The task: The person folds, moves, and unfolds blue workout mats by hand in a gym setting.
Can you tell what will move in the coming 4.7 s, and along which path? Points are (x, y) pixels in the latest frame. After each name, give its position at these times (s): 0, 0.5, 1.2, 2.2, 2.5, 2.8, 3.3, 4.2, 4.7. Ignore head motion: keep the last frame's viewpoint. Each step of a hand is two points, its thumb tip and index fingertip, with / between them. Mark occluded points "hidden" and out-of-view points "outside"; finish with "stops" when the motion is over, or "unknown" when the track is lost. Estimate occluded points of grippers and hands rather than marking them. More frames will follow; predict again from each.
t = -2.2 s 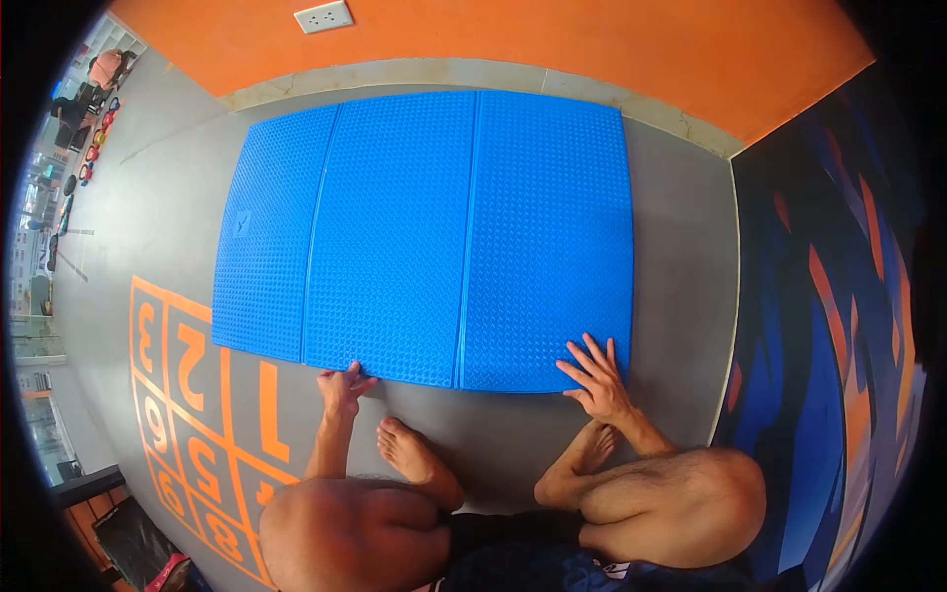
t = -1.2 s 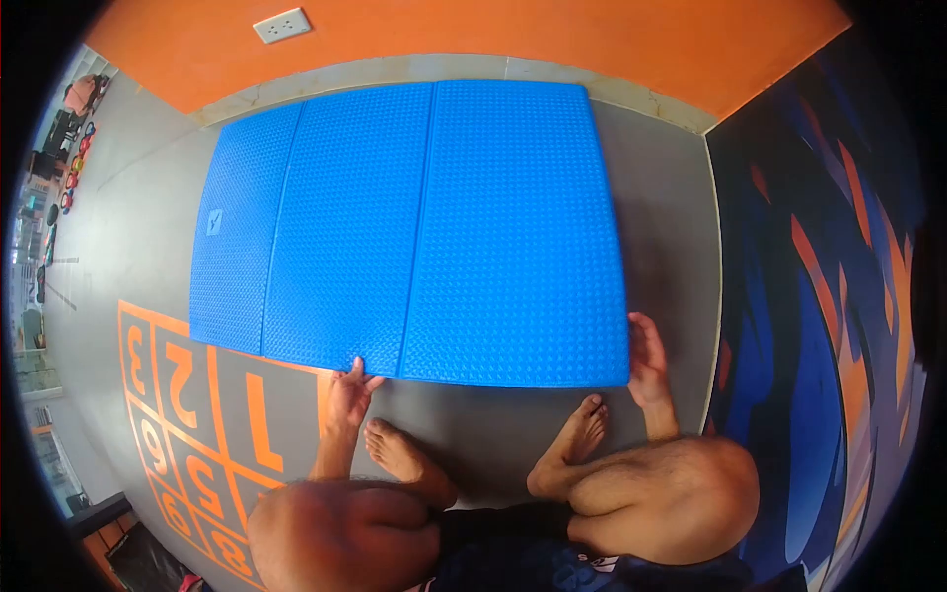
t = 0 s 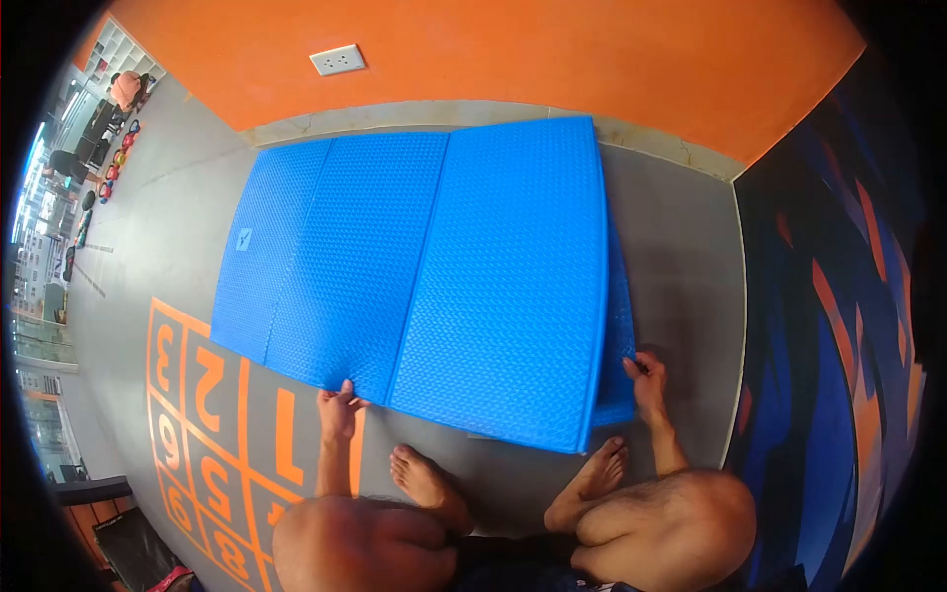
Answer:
blue folding workout mat: (429, 278) (430, 277) (429, 271) (459, 263) (450, 260) (444, 261) (457, 261) (448, 262) (448, 262)
left hand: (349, 380)/(348, 373) (315, 387)/(312, 378) (377, 374)/(360, 349) (389, 370)/(356, 333) (390, 360)/(355, 323) (390, 358)/(374, 326) (444, 368)/(439, 329) (500, 321)/(496, 283) (472, 446)/(420, 281)
right hand: (624, 363)/(629, 358) (696, 365)/(703, 359) (619, 400)/(648, 354) (669, 394)/(695, 349) (672, 387)/(696, 342) (672, 382)/(691, 337) (602, 376)/(611, 335) (589, 329)/(597, 290) (784, 472)/(797, 326)

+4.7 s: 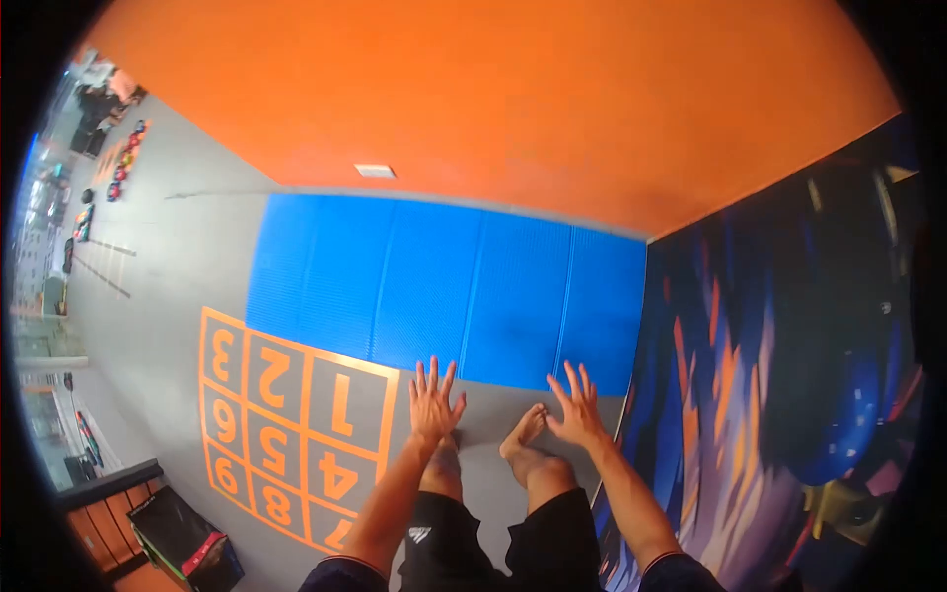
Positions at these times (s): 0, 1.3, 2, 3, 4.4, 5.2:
left hand: (463, 395)/(453, 362) outside outside outside outside outside
right hand: (551, 418)/(551, 378) outside outside outside outside outside

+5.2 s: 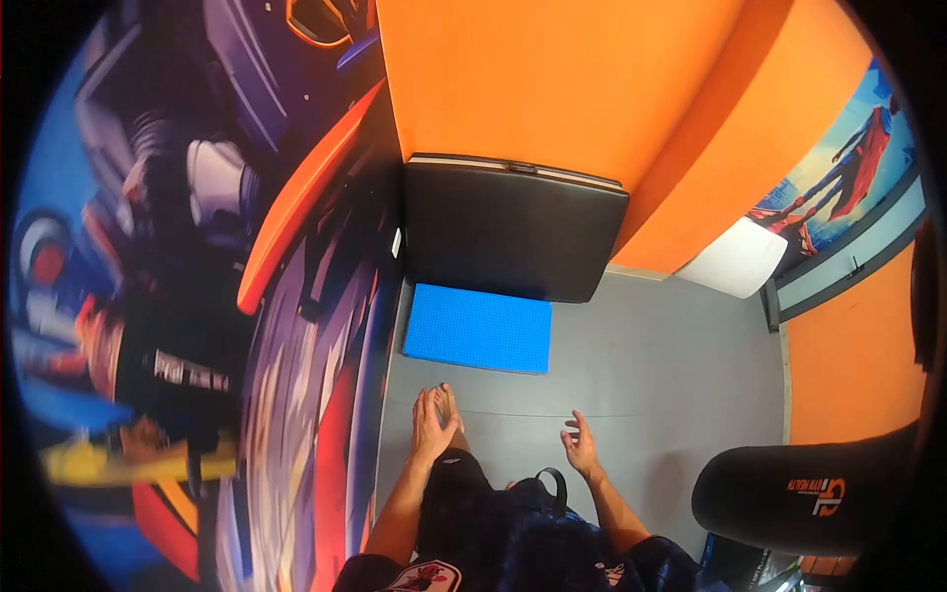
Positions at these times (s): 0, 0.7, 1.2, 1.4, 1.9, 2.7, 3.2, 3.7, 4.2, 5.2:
blue folding workout mat: (478, 327) (478, 327) (478, 327) (476, 332) (478, 338) (481, 346) (484, 352) (501, 340) (541, 344) (623, 500)
left hand: (454, 417)/(431, 389) (431, 337)/(413, 322) (421, 337)/(409, 331) (420, 332)/(408, 330) (414, 346)/(405, 343) (413, 353)/(405, 345) (417, 348)/(409, 338) (404, 332)/(390, 326) (419, 309)/(425, 326) (594, 367)/(587, 368)
right hand: (562, 433)/(574, 411) (553, 368)/(560, 349) (538, 365)/(548, 351) (531, 371)/(547, 360) (533, 369)/(539, 372) (535, 372)/(531, 379) (528, 389)/(533, 389) (566, 363)/(571, 358) (630, 383)/(631, 377) outside

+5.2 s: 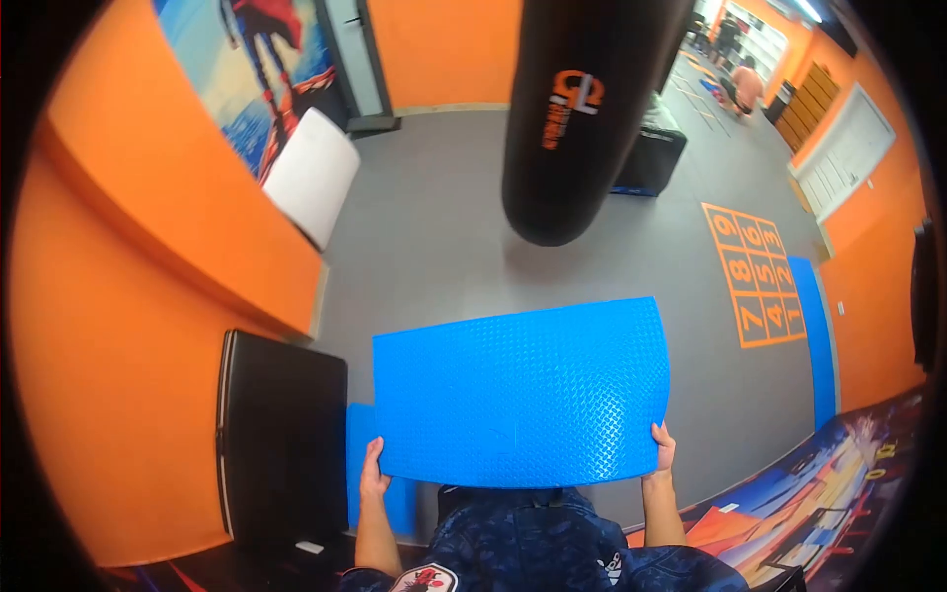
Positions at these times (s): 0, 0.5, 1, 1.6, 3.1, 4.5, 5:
blue folding workout mat: (521, 400) (677, 357) (729, 333) (766, 323) (839, 327) (851, 322) (853, 322)
left hand: (380, 439)/(384, 436) (547, 329)/(541, 328) (642, 265)/(636, 266) (713, 241)/(706, 241) (811, 270)/(808, 271) (837, 283)/(826, 289) (854, 305)/(848, 310)
right hand: (654, 426)/(645, 398) (762, 419)/(760, 403) (787, 399)/(787, 395) (803, 376)/(802, 384) (866, 349)/(864, 359) (872, 334)/(871, 338) (864, 329)/(863, 338)

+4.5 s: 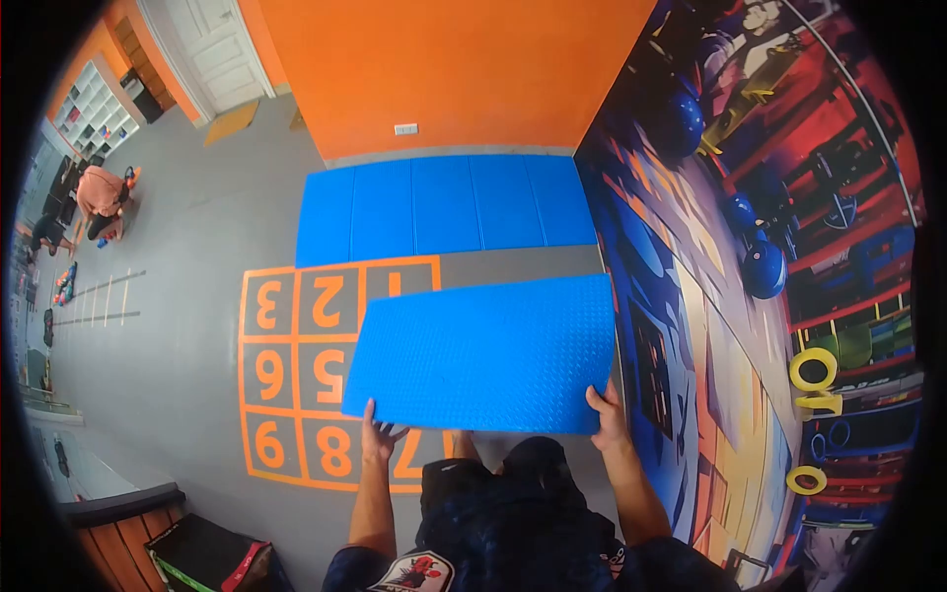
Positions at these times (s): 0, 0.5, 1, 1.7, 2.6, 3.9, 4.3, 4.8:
blue folding workout mat: (485, 355) (481, 300) (474, 307) (471, 314) (475, 323) (446, 323) (441, 327) (449, 329)
left hand: (369, 404)/(378, 404) (439, 329)/(445, 328) (461, 333)/(451, 324) (456, 338)/(450, 327) (453, 345)/(444, 335) (392, 350)/(385, 336) (372, 365)/(366, 352) (386, 364)/(388, 362)
right hand: (587, 389)/(589, 363) (538, 364)/(555, 335) (573, 335)/(580, 333) (529, 331)/(526, 321) (512, 354)/(513, 340) (509, 352)/(500, 351) (515, 351)/(511, 349) (528, 352)/(524, 347)

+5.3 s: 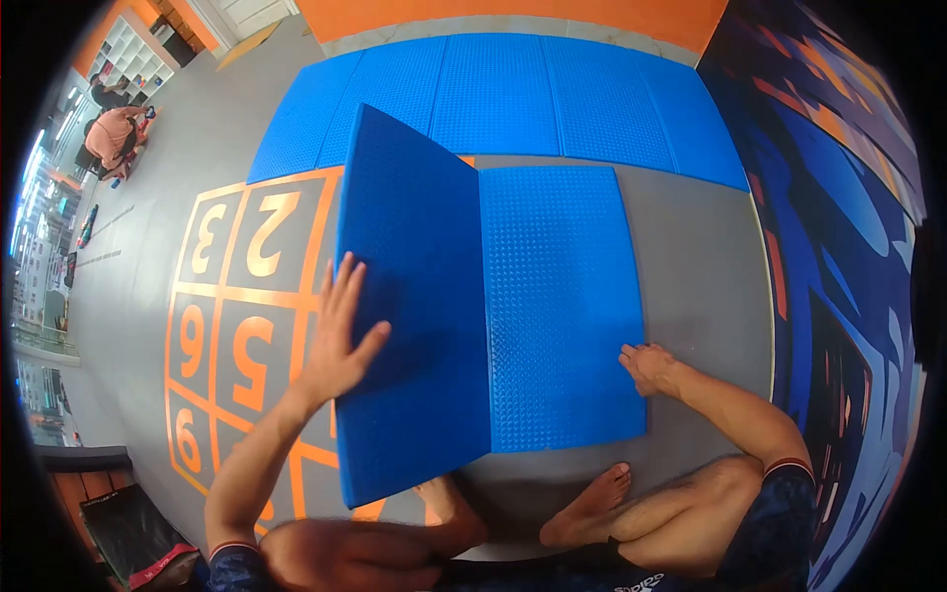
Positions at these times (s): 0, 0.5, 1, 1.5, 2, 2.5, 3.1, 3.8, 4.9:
left hand: (383, 326)/(362, 265) (389, 334)/(394, 279) (378, 343)/(382, 307) (395, 390)/(409, 354) (382, 389)/(397, 353) (379, 387)/(395, 352) (352, 377)/(387, 351) (364, 389)/(342, 345) (367, 385)/(376, 333)
right hand: (642, 383)/(628, 363) (665, 388)/(655, 363) (659, 401)/(651, 376) (656, 373)/(661, 361) (662, 354)/(647, 363) (634, 351)/(630, 353) (666, 351)/(667, 347) (691, 361)/(702, 349) (679, 373)/(688, 330)

